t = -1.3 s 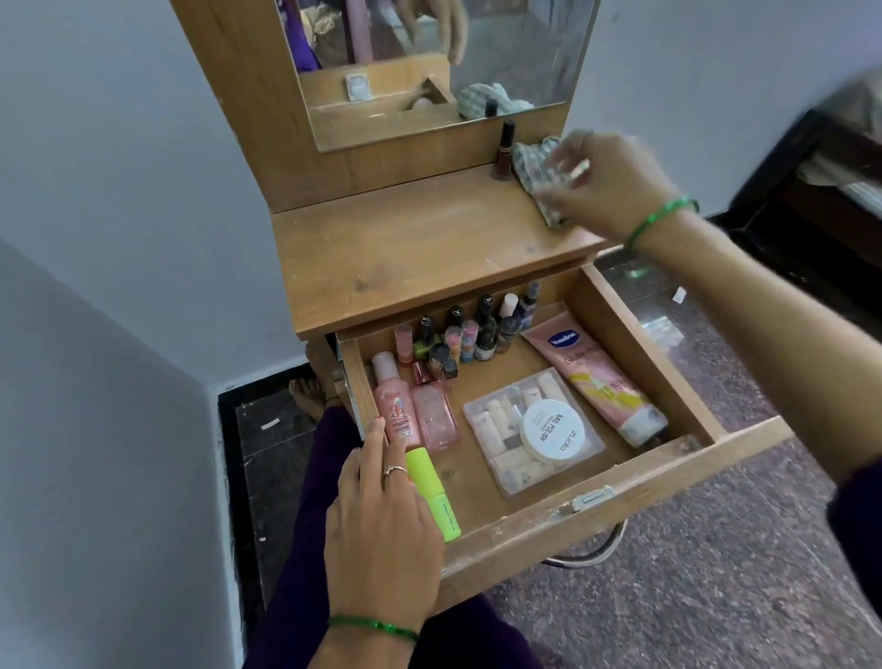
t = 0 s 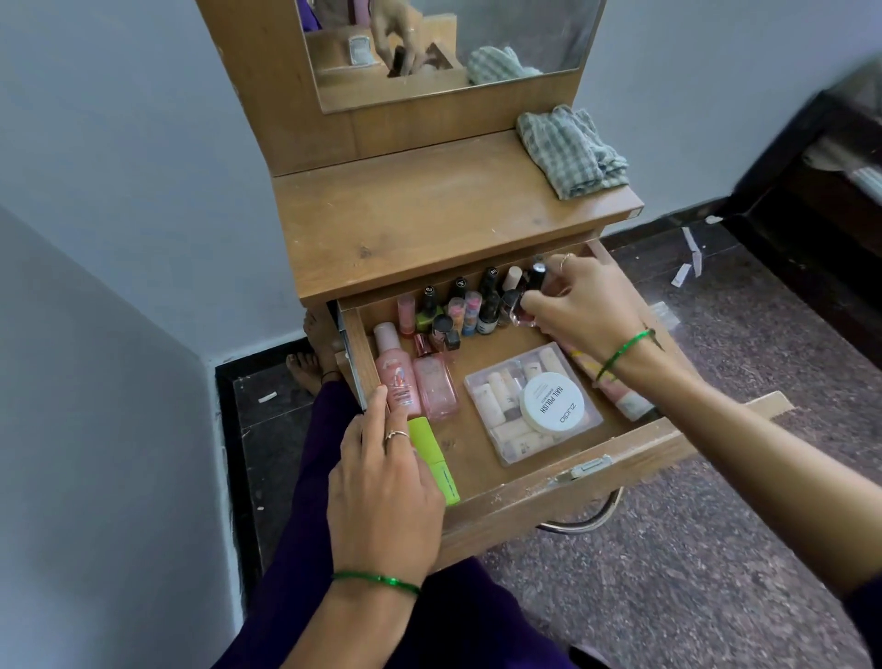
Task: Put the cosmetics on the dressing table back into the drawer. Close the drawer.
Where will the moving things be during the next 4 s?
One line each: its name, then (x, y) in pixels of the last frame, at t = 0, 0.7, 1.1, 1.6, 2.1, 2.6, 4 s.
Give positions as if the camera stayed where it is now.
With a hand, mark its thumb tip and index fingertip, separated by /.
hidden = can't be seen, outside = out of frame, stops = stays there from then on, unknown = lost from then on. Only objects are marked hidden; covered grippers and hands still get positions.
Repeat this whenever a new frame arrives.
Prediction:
dark red nail polish bottle: (525, 309) (464, 345) (460, 347) (479, 403) (479, 403) (479, 403) hidden
wooden drawer: (531, 407) (531, 407) (531, 407) (531, 407) (533, 404) (507, 364) (495, 298)
left hand: (408, 446)/(399, 400) (406, 444)/(398, 395) (404, 445)/(400, 399) (416, 441)/(415, 392) (523, 492)/(478, 393) (494, 453)/(479, 349) (420, 297)/(402, 224)
right hand: (530, 295)/(552, 306) (472, 341)/(483, 334) (477, 341)/(480, 330) (564, 424)/(563, 427) (607, 442)/(578, 436) (563, 372)/(542, 375) (467, 361)/(476, 313)

